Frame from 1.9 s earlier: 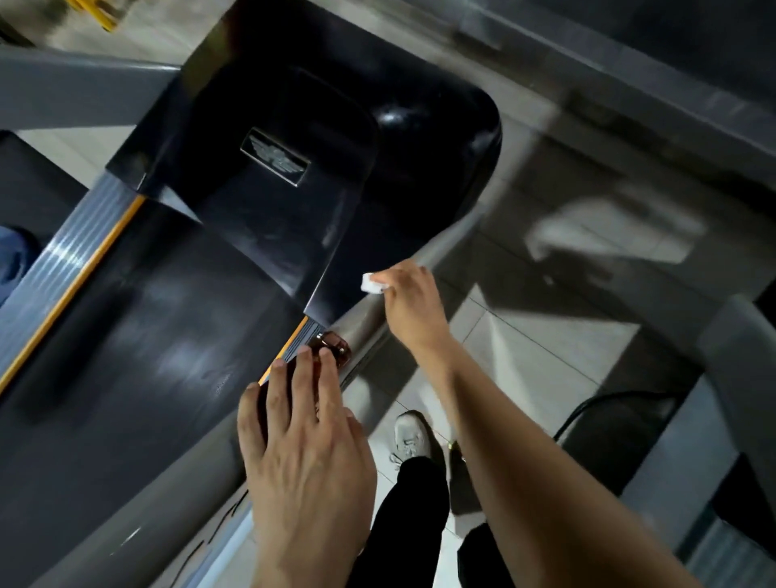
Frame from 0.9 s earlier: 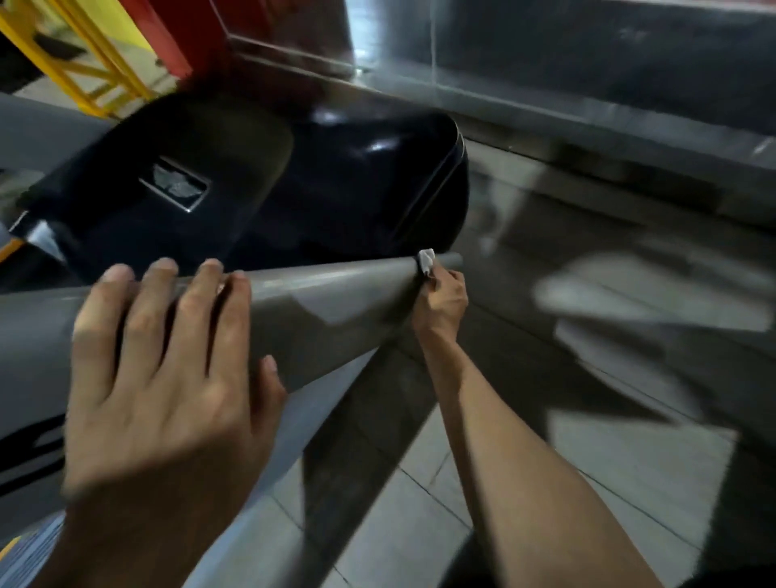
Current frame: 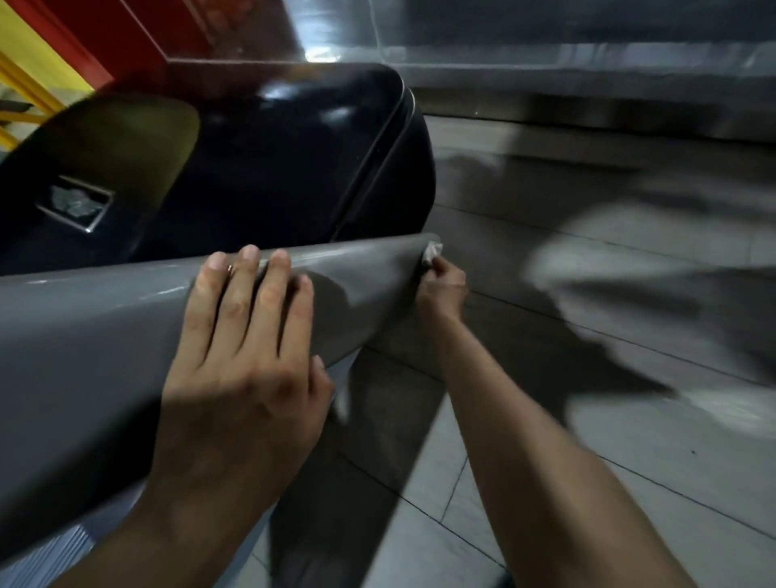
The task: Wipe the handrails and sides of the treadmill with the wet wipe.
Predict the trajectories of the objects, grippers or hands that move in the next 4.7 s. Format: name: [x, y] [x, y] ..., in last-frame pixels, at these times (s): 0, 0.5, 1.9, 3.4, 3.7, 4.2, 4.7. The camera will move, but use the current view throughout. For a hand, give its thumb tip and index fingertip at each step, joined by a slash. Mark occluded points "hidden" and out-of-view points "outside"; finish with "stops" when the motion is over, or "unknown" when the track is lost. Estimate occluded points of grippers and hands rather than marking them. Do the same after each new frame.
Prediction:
white wet wipe: [432, 253] [420, 293] outside [387, 334] [228, 448] hidden hidden
left hand: [299, 346]/[280, 273] [315, 347]/[297, 287] unknown
right hand: [430, 273]/[426, 258] [415, 311]/[411, 298] outside [378, 335]/[387, 331] [239, 438]/[254, 408] unknown

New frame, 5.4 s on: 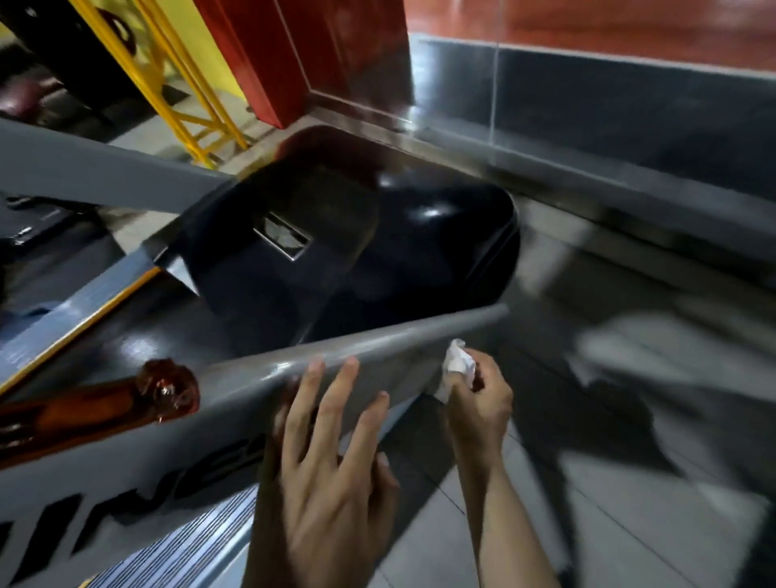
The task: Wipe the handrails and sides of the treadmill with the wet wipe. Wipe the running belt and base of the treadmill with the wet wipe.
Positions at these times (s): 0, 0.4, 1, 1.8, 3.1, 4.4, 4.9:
white wet wipe: [457, 364] [514, 270] [516, 111] [402, 63] [291, 313] [325, 380] [341, 398]
left hand: [368, 450]/[375, 397] [423, 297]/[411, 242] [410, 133]/[393, 120] [371, 86]/[337, 105] [407, 248]/[381, 293] stops
right hand: [461, 360]/[456, 350] [508, 271]/[505, 257] [513, 110]/[504, 103] [398, 71]/[384, 66] [293, 301]/[290, 311] [334, 371]/[335, 385] [348, 384]/[350, 379]

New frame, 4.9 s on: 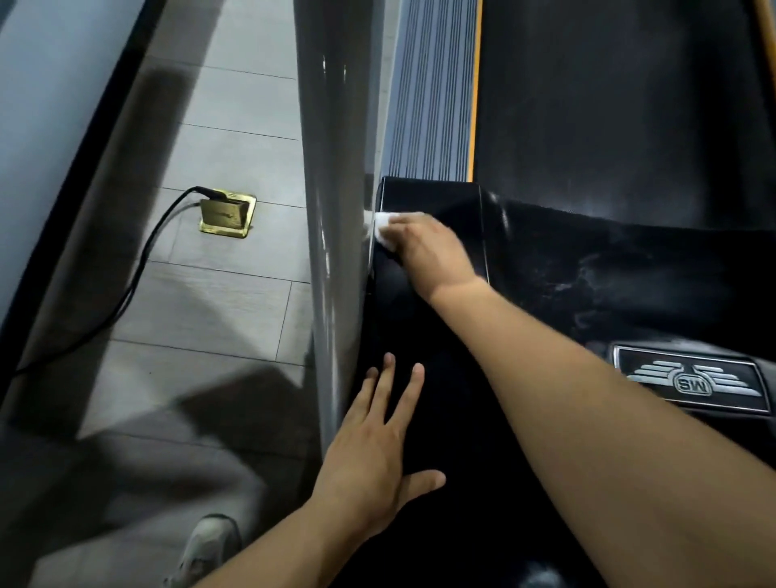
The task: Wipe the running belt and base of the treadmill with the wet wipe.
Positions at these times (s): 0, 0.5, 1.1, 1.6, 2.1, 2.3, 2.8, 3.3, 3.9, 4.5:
white wet wipe: [386, 228] [391, 325] [477, 271] [486, 359] [548, 461] [421, 503] [407, 519] outside outside [529, 567]
left hand: [450, 465]/[420, 359] [438, 548]/[415, 435] [369, 531]/[407, 450] [335, 456]/[371, 390] [351, 441]/[394, 385] [368, 473]/[424, 425] [365, 483]/[420, 427] [380, 554]/[453, 505] [373, 587]/[441, 533] outside/[488, 548]
right hand: [391, 245]/[397, 255] [410, 340]/[409, 341] [501, 291]/[489, 282] [505, 395]/[497, 360] [550, 499]/[555, 459] [427, 531]/[433, 497] [407, 546]/[417, 519] outside outside outside/[526, 569]

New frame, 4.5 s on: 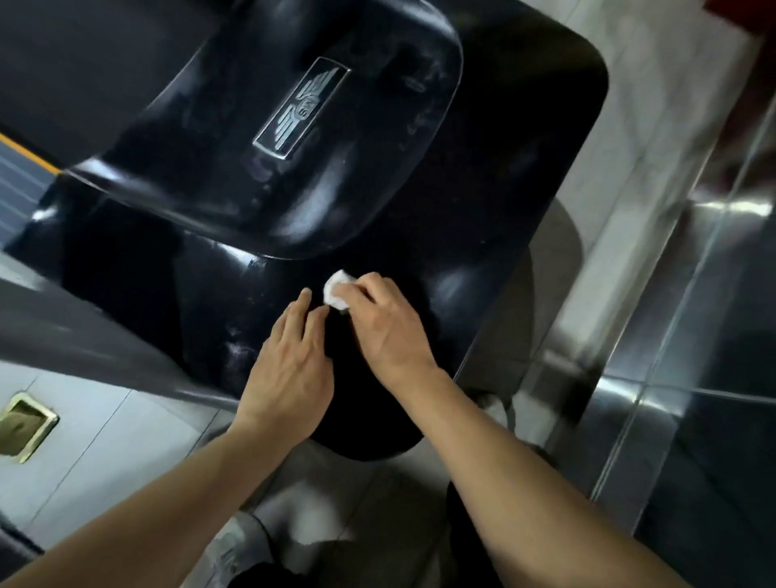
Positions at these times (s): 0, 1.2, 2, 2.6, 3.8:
white wet wipe: [337, 290] [514, 267] [454, 133] [525, 127] [594, 57]
left hand: [318, 348]/[319, 312] [427, 301]/[451, 246] [409, 277]/[365, 200] [408, 284]/[413, 184] [494, 123]/[469, 43]
right hand: [349, 311]/[338, 292] [508, 288]/[515, 264] [464, 143]/[456, 146] [534, 150]/[525, 121] [602, 73]/[593, 58]

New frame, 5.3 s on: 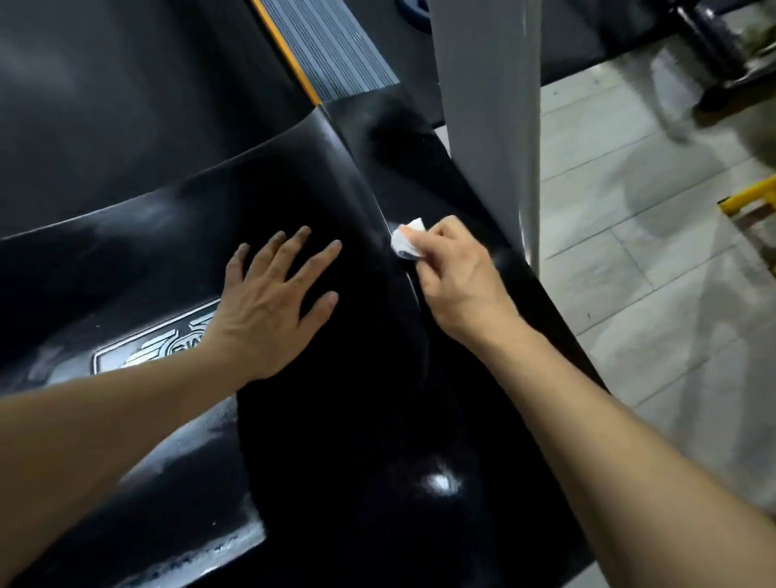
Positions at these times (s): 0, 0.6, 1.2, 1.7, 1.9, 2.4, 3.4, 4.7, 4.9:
white wet wipe: [407, 240] [386, 164] [386, 92] [284, 130] [284, 127] outside outside outside outside
left hand: [331, 294]/[332, 247] [329, 293]/[329, 245] [329, 295]/[328, 245] [332, 299]/[332, 249] [326, 298]/[322, 249] outside outside outside outside
right hand: [426, 263]/[398, 246] [399, 173]/[380, 168] [386, 88]/[396, 92] [286, 126]/[292, 122] [273, 122]/[294, 124] [5, 250]/[21, 240] outside outside outside

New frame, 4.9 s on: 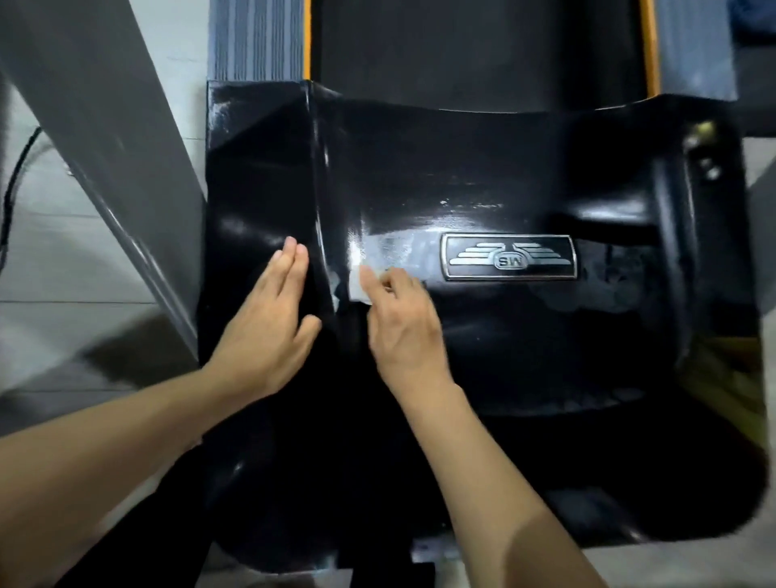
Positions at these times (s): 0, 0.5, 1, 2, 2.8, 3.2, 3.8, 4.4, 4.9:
white wet wipe: [360, 284] [486, 236] [604, 275] [492, 352] [662, 306] [485, 383] outside hidden hidden
left hand: [311, 316]/[299, 245] [361, 339]/[363, 284] [362, 339]/[364, 283] [415, 336]/[425, 303] [529, 398]/[540, 347] [454, 381]/[467, 351] outside/[682, 559] unknown
right hand: [381, 306]/[369, 274] [494, 252]/[483, 233] [616, 303]/[617, 276] [507, 376]/[499, 347] [677, 333]/[668, 298] [491, 410]/[474, 379] outside unknown

